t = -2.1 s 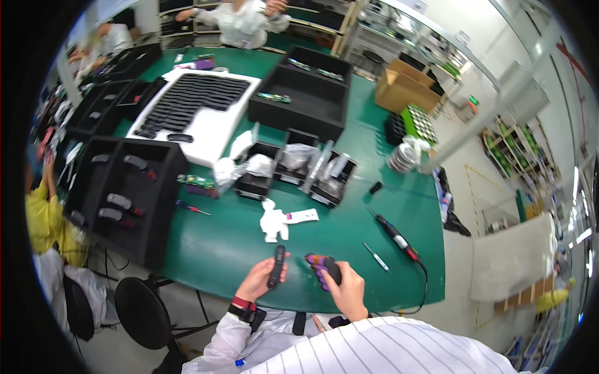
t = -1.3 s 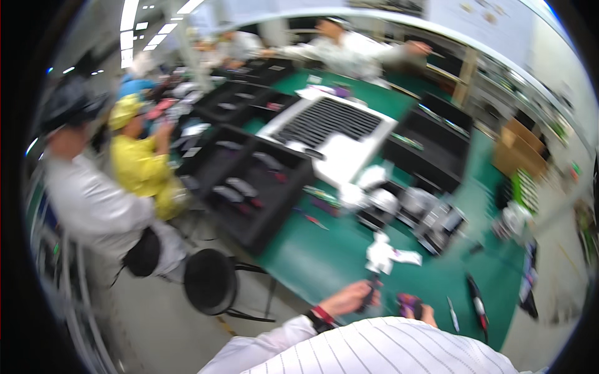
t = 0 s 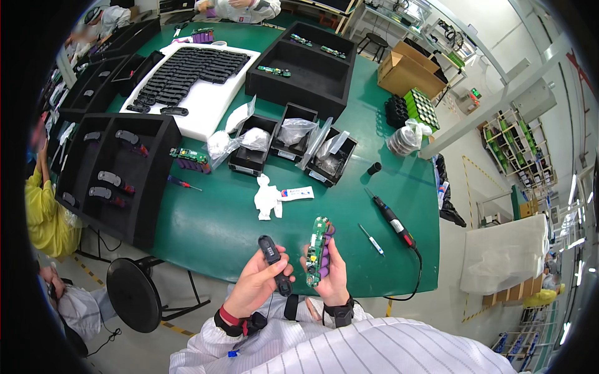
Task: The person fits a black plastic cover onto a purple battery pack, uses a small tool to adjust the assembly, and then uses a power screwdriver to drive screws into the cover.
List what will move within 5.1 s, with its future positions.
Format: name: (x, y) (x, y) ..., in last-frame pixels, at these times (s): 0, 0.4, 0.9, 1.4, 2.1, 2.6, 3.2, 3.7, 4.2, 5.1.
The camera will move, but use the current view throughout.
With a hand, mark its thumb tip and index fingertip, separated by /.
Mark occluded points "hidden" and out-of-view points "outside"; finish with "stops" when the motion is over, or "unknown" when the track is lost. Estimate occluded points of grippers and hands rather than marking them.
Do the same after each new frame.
black plastic cover: (275, 266) (266, 257) (265, 254) (267, 256) stops
purple battery pack: (320, 252) (302, 269) (298, 264) (300, 264) (301, 274) stops
left hand: (281, 262)/(282, 251) (273, 253)/(273, 243) (272, 252)/(272, 241) (275, 254)/(274, 243) (280, 258)/(274, 245) (279, 259)/(275, 244) (280, 258)/(274, 245) (279, 257)/(274, 245) (277, 257)/(275, 244) (270, 251)/(274, 244)
right hand: (334, 241)/(322, 238) (312, 253)/(297, 251) (306, 254)/(292, 251) (308, 255)/(294, 253) stops

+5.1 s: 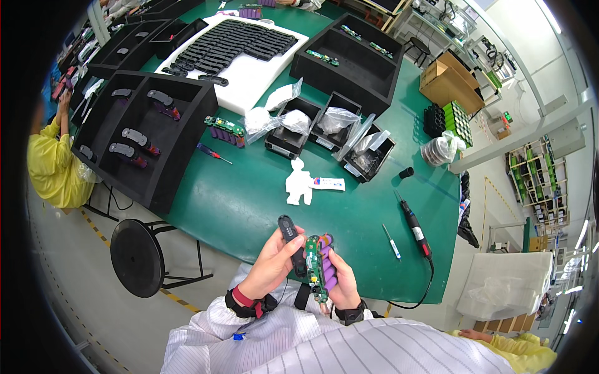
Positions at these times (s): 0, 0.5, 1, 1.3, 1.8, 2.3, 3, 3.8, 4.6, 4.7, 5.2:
black plastic cover: (293, 245) (293, 246) (294, 246) (292, 247) (295, 245) (303, 248) (306, 250) (308, 252) (305, 249) (305, 249) (300, 260)
purple battery pack: (321, 265) (321, 265) (321, 265) (321, 265) (328, 260) (342, 250) (344, 250) (340, 254) (337, 258) (337, 259) (336, 281)
left hand: (298, 238)/(302, 231) (293, 234)/(302, 231) (292, 232)/(302, 232) (299, 239)/(302, 231) (281, 226)/(303, 222) (292, 232)/(308, 228) (297, 239)/(310, 231) (302, 243)/(310, 231) (304, 248)/(310, 232) (304, 248)/(310, 232) (310, 265)/(315, 247)
right hand: (333, 251)/(315, 247) (332, 252)/(315, 247) (332, 252)/(315, 247) (332, 251)/(316, 249) (341, 247)/(326, 244) (357, 238)/(351, 232) (356, 241)/(355, 235) (346, 251)/(352, 242) (342, 261)/(354, 249) (342, 262)/(355, 250) (333, 287)/(352, 273)

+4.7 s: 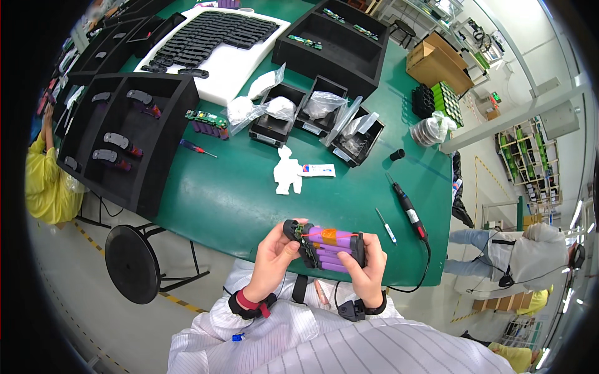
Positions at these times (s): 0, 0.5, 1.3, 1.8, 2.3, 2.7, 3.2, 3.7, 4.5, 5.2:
black plastic cover: (299, 240) (295, 253) (296, 268) (287, 246) (280, 271) (281, 272) (282, 267) (284, 243) (292, 244) (287, 248)
purple battery pack: (332, 249) (333, 272) (329, 292) (335, 291) (334, 293) (331, 294) (332, 291) (350, 248) (326, 251) (321, 261)
left hand: (298, 240)/(303, 222) (305, 258)/(309, 238) (302, 287)/(301, 271) (286, 255)/(282, 229) (305, 292)/(305, 271) (305, 289)/(303, 277) (304, 286)/(304, 263) (269, 236)/(291, 213) (285, 242)/(298, 213) (289, 260)/(304, 222)
right hand: (338, 252)/(350, 239) (331, 279)/(349, 263) (330, 302)/(344, 289) (333, 299)/(354, 286) (338, 301)/(349, 291) (339, 301)/(345, 290) (336, 292)/(345, 281) (360, 248)/(368, 235) (331, 252)/(343, 240) (324, 266)/(338, 252)

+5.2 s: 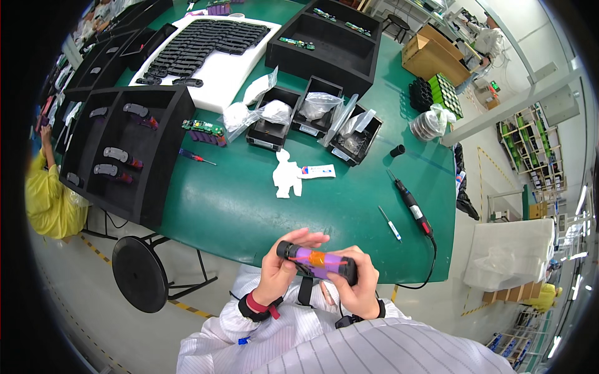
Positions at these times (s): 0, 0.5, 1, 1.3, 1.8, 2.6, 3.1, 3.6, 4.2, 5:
black plastic cover: (287, 252) (299, 274) (307, 281) (309, 285) (308, 237) (312, 220) (279, 222) (277, 226) (301, 259) (311, 259)
purple battery pack: (323, 264) (329, 295) (329, 300) (329, 303) (337, 255) (326, 239) (297, 243) (281, 261) (305, 289) (311, 291)
left hand: (290, 264)/(304, 225) (305, 292)/(306, 250) (315, 283)/(312, 270) (314, 289)/(312, 279) (307, 261)/(304, 233) (324, 291)/(299, 224) (312, 263)/(265, 222) (283, 297)/(257, 222) (313, 315)/(285, 244) (321, 314)/(295, 250)
right hand: (326, 268)/(339, 254) (323, 299)/(345, 288) (340, 309)/(345, 311) (338, 312)/(347, 315) (334, 266)/(353, 255) (344, 236)/(321, 228) (319, 246)/(297, 237) (306, 302)/(329, 223) (319, 306)/(352, 251) (337, 289)/(344, 263)

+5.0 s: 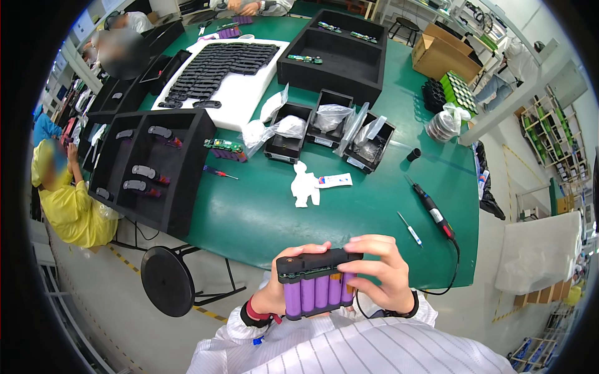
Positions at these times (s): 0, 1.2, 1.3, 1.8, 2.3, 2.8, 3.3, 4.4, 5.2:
black plastic cover: (318, 260) (307, 242) (301, 241) (321, 266) (320, 271) (315, 272) (314, 278) (306, 251) (302, 239)
purple battery pack: (317, 290) (281, 250) (276, 247) (291, 268) (288, 277) (282, 275) (281, 276) (281, 260) (296, 272)
small white and blue tool: (410, 229) (416, 227) (410, 225) (408, 249) (379, 282) (366, 258) (370, 234) (396, 229) (385, 218)
left hand: (331, 315)/(302, 251) (271, 256)/(277, 233) (255, 238)/(275, 227) (248, 241)/(320, 244) (239, 247)/(314, 233) (243, 248)/(311, 230) (246, 246)/(313, 232) (240, 239)/(301, 220) (284, 310)/(257, 219)
right hand: (343, 289)/(347, 263) (405, 224)/(411, 222) (398, 224)/(404, 221) (393, 247)/(396, 241) (347, 279)/(358, 270) (333, 255)/(346, 254) (331, 238)/(347, 245) (398, 230)/(396, 220) (310, 302)/(332, 239)

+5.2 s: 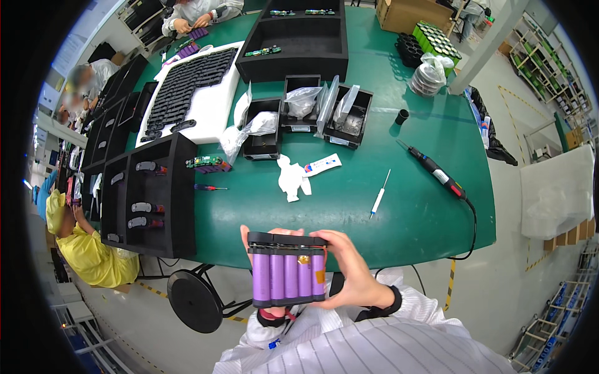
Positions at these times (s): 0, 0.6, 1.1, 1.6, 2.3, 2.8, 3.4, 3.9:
black plastic cover: (286, 239) (310, 259) (315, 277) (317, 286) (316, 287) (317, 288) (316, 276) (315, 236)
purple battery pack: (287, 274) (313, 283) (315, 293) (317, 299) (316, 299) (317, 301) (318, 294) (319, 264)
left hand: (278, 316)/(242, 229) (306, 296)/(270, 254) (303, 302)/(268, 283) (304, 305)/(272, 293) (304, 303)/(270, 293) (306, 303)/(270, 296) (307, 302)/(284, 288) (317, 294)/(283, 234)
right hand: (312, 301)/(318, 233) (343, 294)/(346, 254) (343, 290)/(356, 267) (346, 291)/(354, 277) (346, 292)/(354, 278) (348, 290)/(356, 279) (348, 290)/(353, 274) (346, 289)/(346, 223)

